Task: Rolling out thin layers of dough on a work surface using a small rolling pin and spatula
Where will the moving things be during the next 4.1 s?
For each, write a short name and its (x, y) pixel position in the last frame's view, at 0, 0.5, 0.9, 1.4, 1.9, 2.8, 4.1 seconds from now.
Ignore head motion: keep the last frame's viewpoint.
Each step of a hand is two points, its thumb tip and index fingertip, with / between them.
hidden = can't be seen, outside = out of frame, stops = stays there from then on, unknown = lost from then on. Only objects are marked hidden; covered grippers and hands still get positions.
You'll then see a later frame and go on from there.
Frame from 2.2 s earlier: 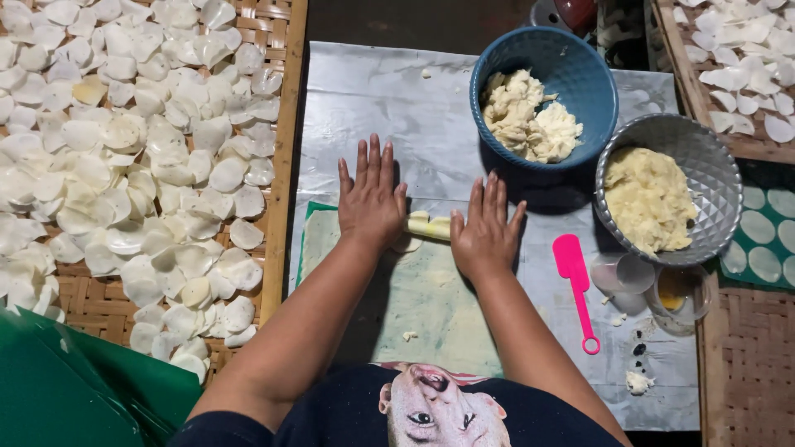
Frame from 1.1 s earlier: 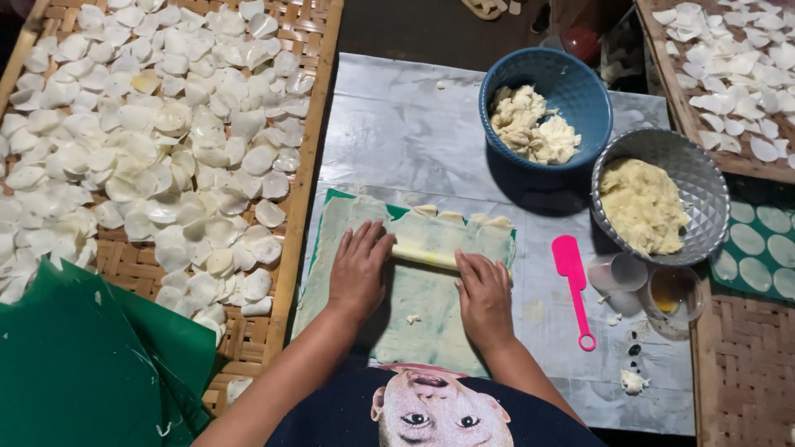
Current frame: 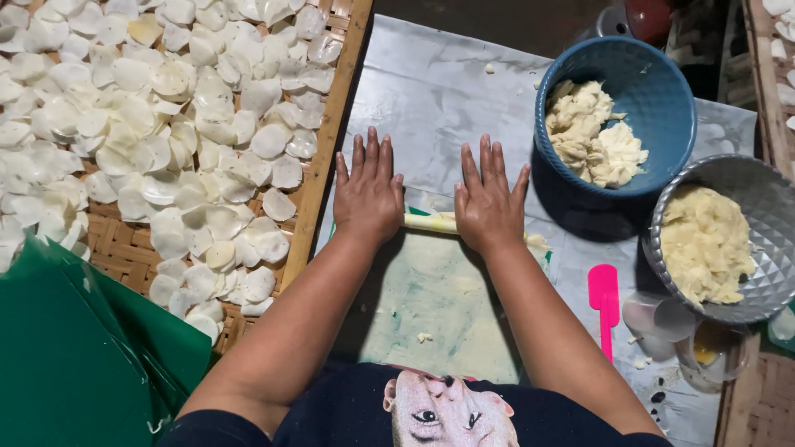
small pale yellow rolling pin: (430, 223) (425, 241) (425, 252) (431, 287) (434, 313) (429, 235) (448, 266)
left hand: (400, 175)/(386, 140) (397, 216)/(385, 181) (400, 259)/(383, 221) (410, 253)/(392, 213) (408, 290)/(397, 247) (400, 168)/(375, 132) (411, 240)/(395, 207)
right hand: (458, 187)/(464, 147) (445, 227)/(462, 189) (459, 258)/(462, 228) (458, 271)/(473, 237) (463, 308)/(482, 273) (457, 194)/(475, 157) (561, 359)/(554, 349)

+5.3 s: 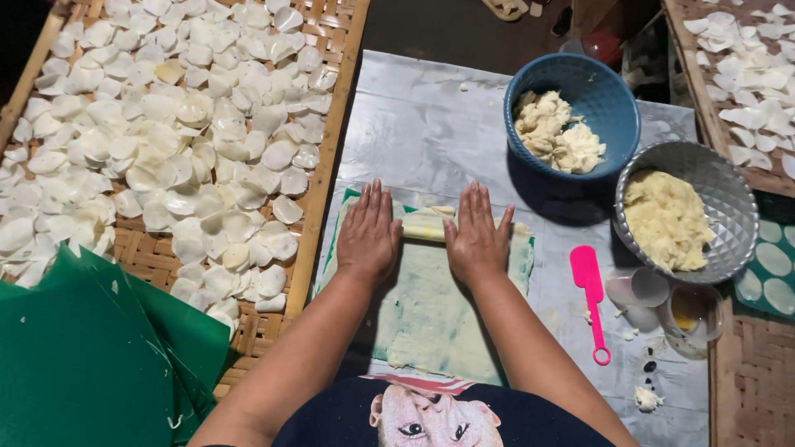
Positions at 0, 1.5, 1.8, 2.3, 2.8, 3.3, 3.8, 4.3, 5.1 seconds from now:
small pale yellow rolling pin: (424, 232) (420, 253) (431, 245) (429, 281) (422, 332) (451, 360) (479, 311) (484, 276) (483, 333)
left hand: (401, 222)/(386, 190) (397, 270)/(384, 235) (407, 191)/(390, 155) (398, 244)/(383, 214) (396, 321)/(390, 283) (410, 351)/(414, 339) (459, 292)/(452, 255) (473, 231)/(456, 193) (463, 292)/(448, 252)
right hand: (445, 222)/(465, 192) (438, 285)/(450, 254) (466, 212)/(484, 186) (465, 263)/(478, 236) (445, 337)/(449, 298) (495, 379)/(487, 357) (502, 317)/(530, 287) (510, 251)/(533, 221) (526, 307)/(543, 278)

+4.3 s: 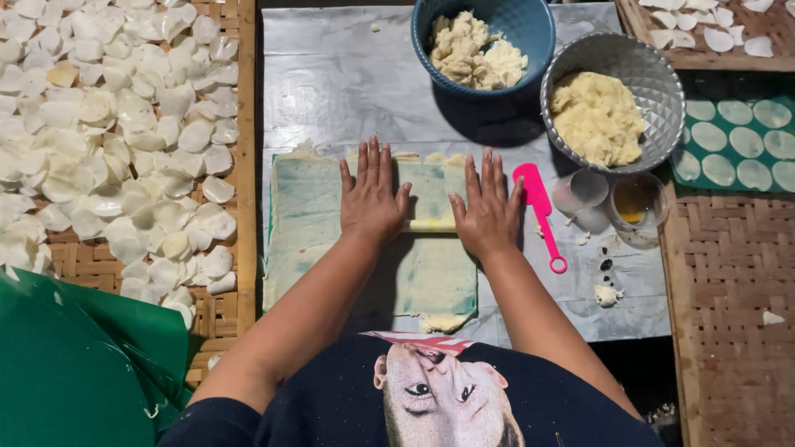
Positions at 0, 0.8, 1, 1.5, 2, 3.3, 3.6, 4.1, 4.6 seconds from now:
small pale yellow rolling pin: (431, 226) (440, 283) (441, 312) (445, 282) (435, 225) (446, 259) (440, 242) (432, 211) (440, 242)
left hand: (409, 183)/(384, 146) (410, 247)/(388, 210) (412, 300)/(402, 260) (397, 283)/(396, 272) (410, 216)/(392, 183) (412, 274)/(401, 235) (412, 245)/(398, 207) (403, 188)/(389, 152) (417, 243)/(406, 207)
right hand: (451, 195)/(469, 159) (478, 247)/(490, 215) (475, 305)/(485, 268) (491, 293)/(488, 274) (465, 220)/(487, 189) (469, 276)/(496, 238) (461, 250)/(489, 210) (452, 188)/(478, 155) (463, 246)/(487, 206)

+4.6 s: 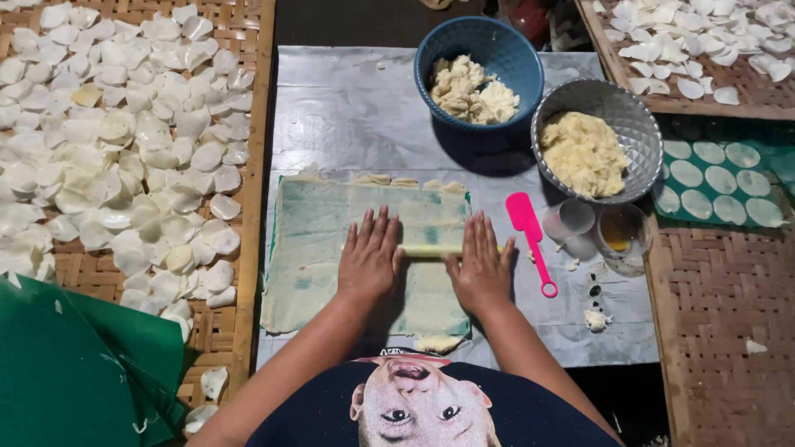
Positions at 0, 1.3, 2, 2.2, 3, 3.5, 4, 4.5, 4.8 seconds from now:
small pale yellow rolling pin: (425, 251) (412, 212) (414, 266) (421, 257) (426, 291) (423, 353) (422, 380) (377, 296) (372, 281)
left hand: (403, 250)/(395, 218) (390, 170)/(372, 138) (395, 277)/(389, 247) (380, 222)/(367, 190) (394, 242)/(377, 207) (394, 355)/(385, 316) (372, 391)/(381, 367) (343, 305)/(338, 281) (353, 293)/(333, 252)
right hand: (446, 257)/(470, 221) (425, 182)/(442, 156) (440, 298)/(455, 263) (464, 236)/(469, 218) (464, 244)/(478, 215) (453, 356)/(457, 315) (472, 392)/(462, 371) (408, 318)/(405, 288) (380, 306)/(406, 260)

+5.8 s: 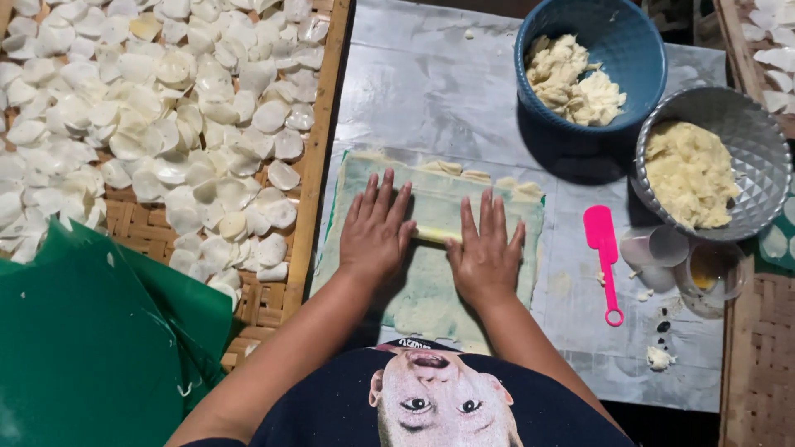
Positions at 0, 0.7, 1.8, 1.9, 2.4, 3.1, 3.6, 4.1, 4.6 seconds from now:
small pale yellow rolling pin: (432, 235) (441, 268) (444, 289) (444, 303) (454, 295) (452, 361) (606, 283) (589, 275) (589, 275)
pink plastic spatula: (605, 258) (605, 258) (605, 258) (605, 258) (605, 258) (605, 258) (605, 258) (628, 264) (613, 257)
left hand: (416, 224)/(408, 184) (416, 248)/(406, 209) (415, 235)/(397, 200) (415, 260)/(398, 223) (426, 259)/(405, 222) (425, 370)/(430, 355) (455, 331)/(448, 284) (466, 334)/(453, 280) (506, 332)/(498, 278)
right hand: (448, 241)/(464, 200) (472, 263)/(486, 229) (484, 253)/(502, 223) (483, 277)/(500, 245) (486, 274)/(503, 240) (480, 380)/(485, 359) (608, 347)/(626, 317) (618, 311)/(620, 296) (617, 288)/(630, 286)

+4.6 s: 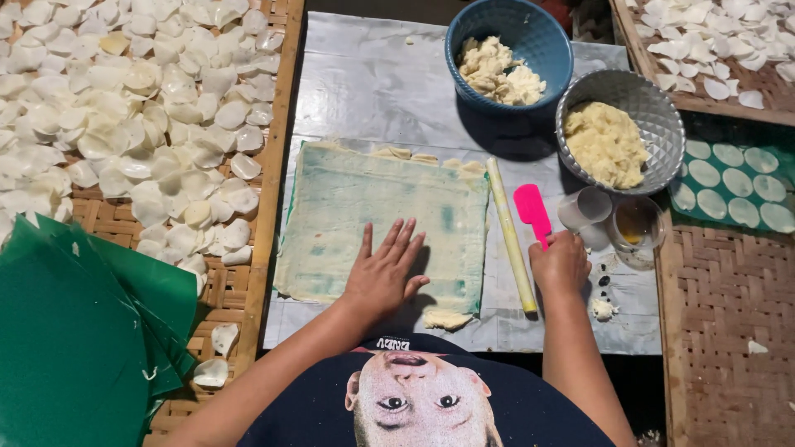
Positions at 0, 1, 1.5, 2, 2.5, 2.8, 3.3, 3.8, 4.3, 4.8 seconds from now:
small pale yellow rolling pin: (511, 235) (529, 227) (546, 222) stops
pink plastic spatula: (540, 228) (521, 248) (508, 226) (490, 233) (486, 241) (484, 267) (479, 321) (502, 358) (482, 277) (489, 250)
left hand: (430, 280)/(422, 233) (463, 244)/(467, 212) (477, 249)/(483, 212) (475, 244)/(481, 209) (473, 244)/(479, 209) (472, 245)/(479, 210) (472, 250)/(479, 215) (475, 259)/(476, 221) (476, 251)/(476, 213) (491, 225)/(487, 190)
right hand: (537, 247)/(549, 244) (518, 269)/(522, 255) (505, 227)/(520, 225) (495, 229)/(504, 224) (485, 242)/(494, 236) (483, 269)/(491, 263) (478, 327)/(486, 321) (506, 352)/(501, 356) (488, 270)/(481, 274) (501, 250)/(495, 248)

